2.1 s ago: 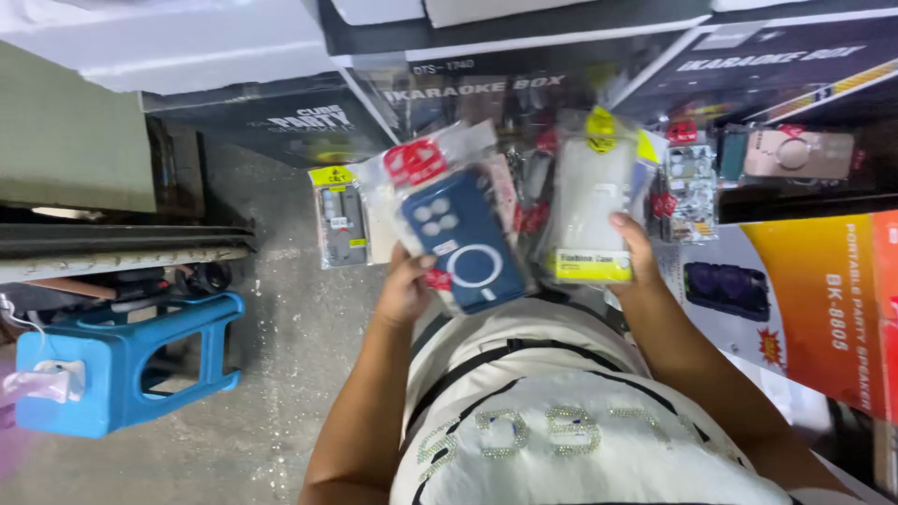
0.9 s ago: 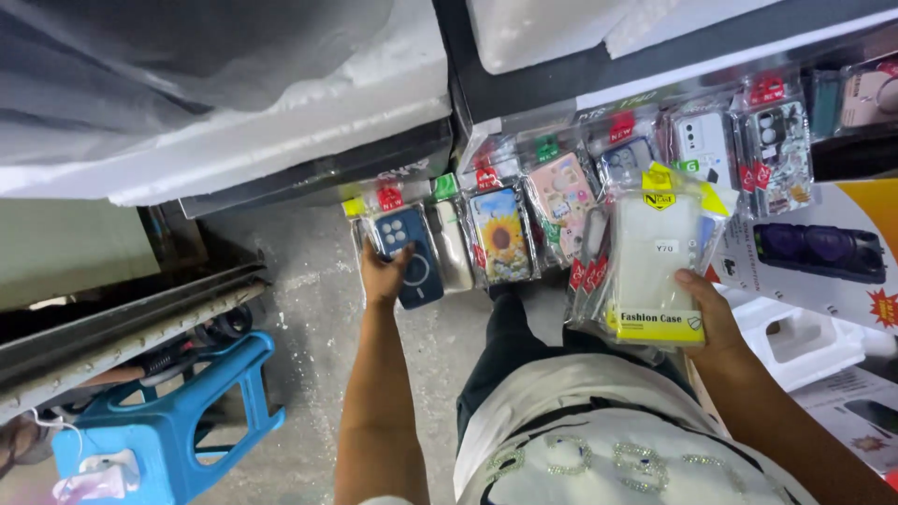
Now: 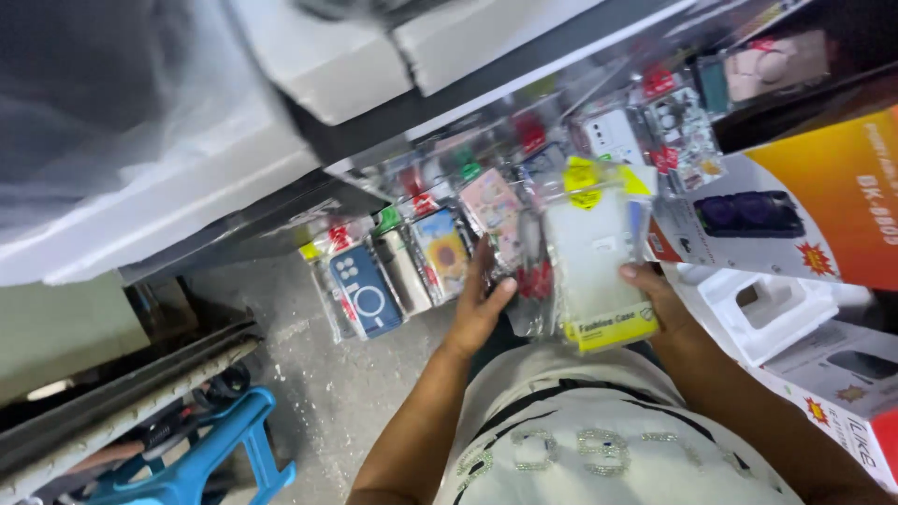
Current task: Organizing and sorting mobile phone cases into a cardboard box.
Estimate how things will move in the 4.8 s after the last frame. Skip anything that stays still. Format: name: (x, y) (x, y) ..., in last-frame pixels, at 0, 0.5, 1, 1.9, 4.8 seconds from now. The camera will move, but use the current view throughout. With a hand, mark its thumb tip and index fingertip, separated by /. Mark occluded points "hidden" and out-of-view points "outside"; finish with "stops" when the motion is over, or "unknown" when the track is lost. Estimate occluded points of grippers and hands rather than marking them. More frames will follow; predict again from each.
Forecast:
stack of clear yellow-label Fashion Case packs: (599, 260) (510, 289) (501, 288) (496, 277) (769, 138)
pink phone case with ring: (775, 66) (775, 66) (765, 98) (823, 70) hidden
green phone case in UKG pack: (713, 86) (713, 86) (705, 113) (748, 87) hidden
left hand: (512, 284)/(483, 238) (491, 289)/(515, 273) (489, 282)/(510, 277) (482, 268)/(500, 260) (767, 158)/(833, 89)
right hand: (624, 274)/(604, 260) (622, 215)/(620, 182) (722, 105)/(704, 100) (741, 96)/(796, 113) unknown

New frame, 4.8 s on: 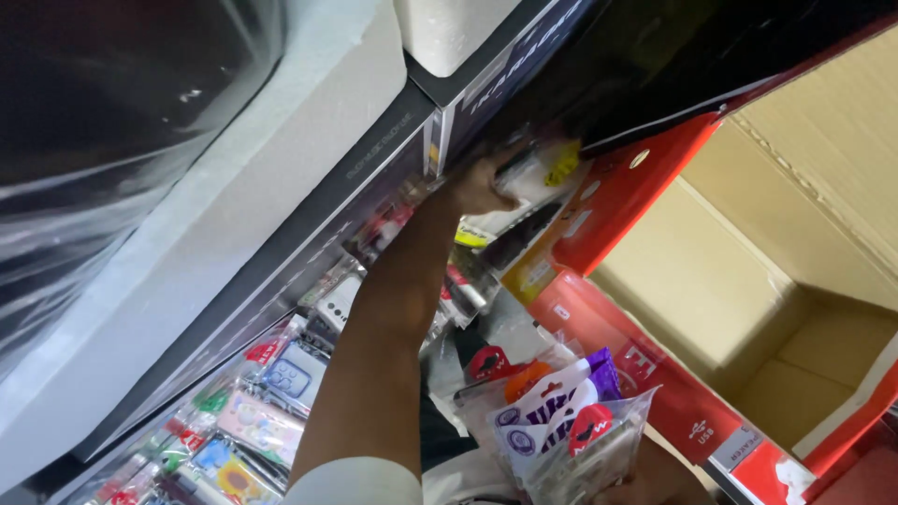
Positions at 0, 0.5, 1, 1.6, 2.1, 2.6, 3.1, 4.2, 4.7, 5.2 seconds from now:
stack of clear yellow-label Fashion Case packs: (522, 182) (509, 186) (491, 179) outside stops
pink phone case with ring: hidden (592, 455) (573, 445) (560, 436) (526, 451) (532, 449) (522, 437) outside outside outside
green phone case in UKG pack: hidden (542, 419) (526, 405) (520, 382) (499, 377) (513, 367) (506, 333) outside outside outside
left hand: (516, 207)/(527, 136) (505, 201)/(507, 146) (489, 226)/(503, 177) (488, 264)/(502, 214) (427, 333)/(444, 295) (446, 284)/(459, 267) (403, 307)/(431, 265) outside outside outside

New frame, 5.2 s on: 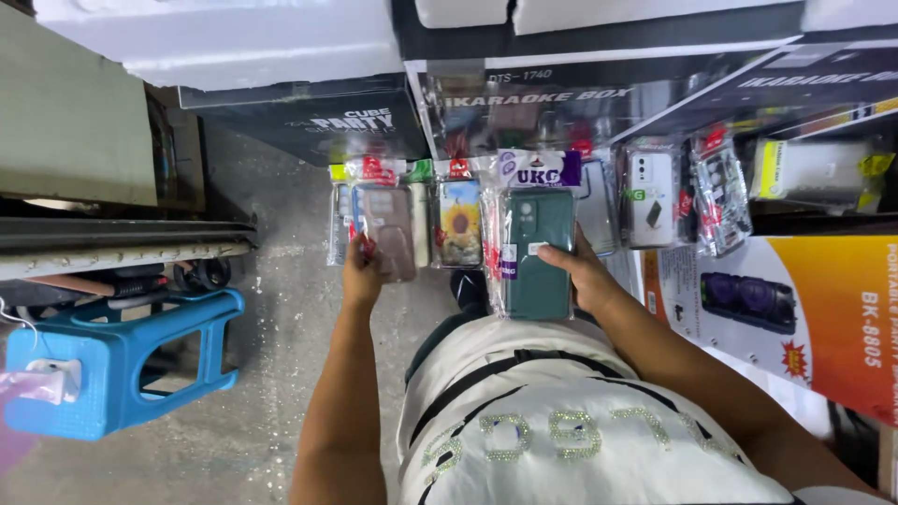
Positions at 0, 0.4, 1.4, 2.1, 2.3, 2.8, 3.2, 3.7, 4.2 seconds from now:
pink phone case with ring: (383, 229) (368, 231) (382, 209) stops
green phone case in UKG pack: (539, 250) (561, 249) (557, 247) (635, 239) (622, 242) hidden hidden hidden hidden
black phone case in UKG pack: hidden hidden (511, 229) (539, 245) (539, 245) (597, 253) (629, 244) (618, 180) hidden
smoky grey patterned phone case: hidden hidden hidden hidden hidden (532, 254) (540, 248) (569, 244) (705, 226)
white phone case with orange tag: hidden hidden hidden hidden hidden (498, 219) (492, 218) (491, 238) (422, 235)
left hand: (379, 258)/(366, 230) (358, 251)/(329, 233) (515, 253)/(495, 219) (512, 258)/(497, 220) (513, 262)/(496, 220) (521, 257)/(496, 217) (518, 255)/(492, 218) (490, 248)/(485, 224) (417, 244)/(441, 230)
right hand: (544, 252)/(544, 219) (565, 248)/(562, 223) (575, 239)/(570, 222) (646, 238)/(705, 197) (626, 243)/(642, 221) (603, 256)/(624, 229) (632, 241)/(628, 227) (574, 261)/(576, 230) (708, 240)/(708, 214)

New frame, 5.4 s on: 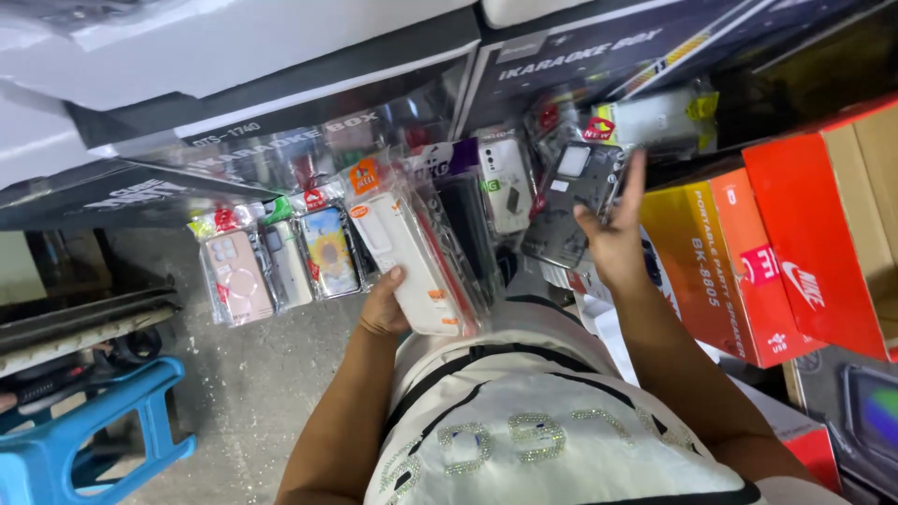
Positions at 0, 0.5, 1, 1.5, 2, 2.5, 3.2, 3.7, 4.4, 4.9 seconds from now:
black phone case in UKG pack: (463, 210) hidden hidden hidden hidden hidden (559, 221) hidden hidden hidden
smoky grey patterned phone case: (575, 201) (515, 198) (527, 173) hidden hidden hidden hidden hidden hidden hidden
white phone case with orange tag: (407, 260) (441, 248) (469, 240) (524, 219) (545, 207) (576, 196) (719, 198) (704, 200) (488, 231) (351, 282)
clear phone case with Y16 card: hidden hidden hidden (460, 244) (476, 241) (529, 244) (667, 212) (636, 222) (422, 259) (246, 316)
stack of packs with red phone case: (449, 267) (457, 282) (465, 298) (474, 315) (470, 314) (481, 257) (577, 273) (519, 245) (404, 296) (271, 347)
left hand: (398, 272)/(427, 252) (440, 264)/(448, 232) (466, 260)/(444, 234) (452, 261)/(443, 236) (468, 262)/(454, 235) (482, 260)/(474, 244) (553, 303)/(534, 260) (504, 259)/(488, 244) (417, 281)/(411, 257) (254, 331)/(252, 314)
right hand: (571, 212)/(614, 159) (515, 237)/(532, 174) (495, 252)/(518, 238) (533, 236)/(549, 203) (533, 236)/(532, 222) (542, 256)/(540, 243) (663, 236)/(668, 219) (642, 241)/(646, 221) (485, 251)/(477, 214) (370, 295)/(337, 269)

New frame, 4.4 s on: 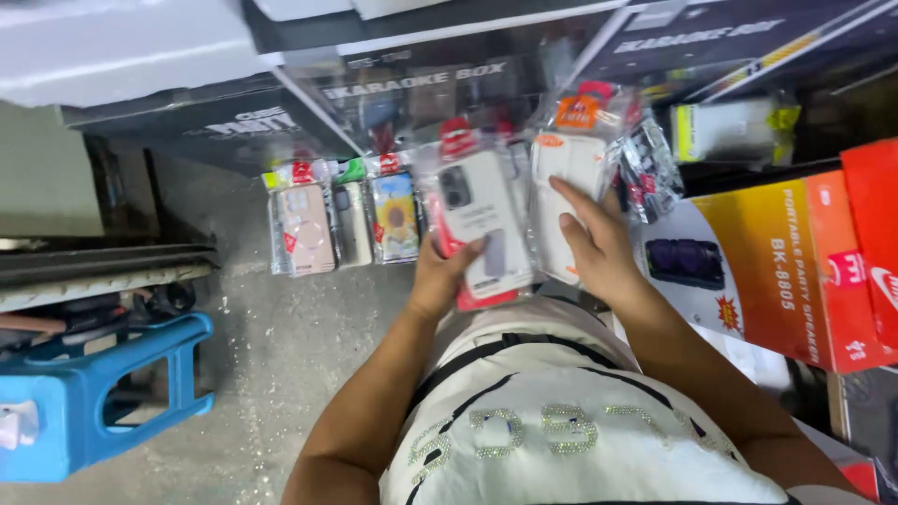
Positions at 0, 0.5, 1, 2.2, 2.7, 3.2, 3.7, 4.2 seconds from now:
white phone case with orange tag: (568, 201) (398, 239) (362, 227) (343, 234) stops
clear phone case with Y16 card: (484, 224) (296, 260) (315, 258) (450, 238) (547, 251) (571, 251) (587, 239) (569, 238)
stack of packs with red phone case: (460, 260) (316, 293) (329, 293) (401, 262) (499, 264) (524, 267) (535, 253) (507, 254)
left hand: (478, 245)/(471, 222) (303, 275)/(301, 259) (316, 271)/(311, 262) (389, 256)/(390, 234) (458, 258)/(460, 244) (488, 257)/(483, 245) (480, 248)/(478, 248) (497, 262)/(488, 230)
right hand: (556, 222)/(555, 183) (418, 256)/(391, 225) (382, 247)/(369, 209) (462, 252)/(453, 220) (545, 276)/(539, 243) (570, 274)/(560, 236) (581, 265)/(572, 229) (564, 262)/(555, 230)

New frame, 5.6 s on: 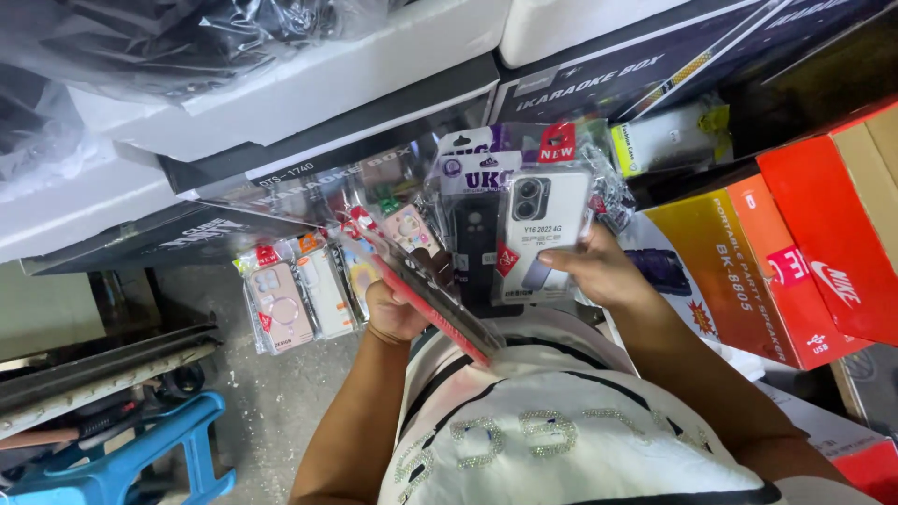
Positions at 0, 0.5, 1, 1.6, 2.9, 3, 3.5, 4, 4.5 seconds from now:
clear phone case with Y16 card: (542, 234) (495, 238) (636, 126) (672, 128) (666, 121) stops
stack of packs with red phone case: (428, 302) (434, 279) (395, 260) (364, 283) (413, 262) (415, 264) stops
left hand: (398, 295)/(421, 271) (401, 276)/(429, 238) (368, 273)/(385, 227) (345, 296)/(351, 278) (375, 288)/(330, 273) (382, 291)/(327, 272) (403, 301)/(354, 272) (393, 298)/(353, 265) (398, 307)/(360, 270)
right hand: (544, 258)/(536, 227) (506, 265)/(507, 218) (621, 129)/(630, 120) (655, 123)/(660, 127) (414, 270)/(423, 241) (412, 270)/(427, 242) (416, 269)/(433, 230) (414, 274)/(433, 234) (422, 270)/(430, 224)

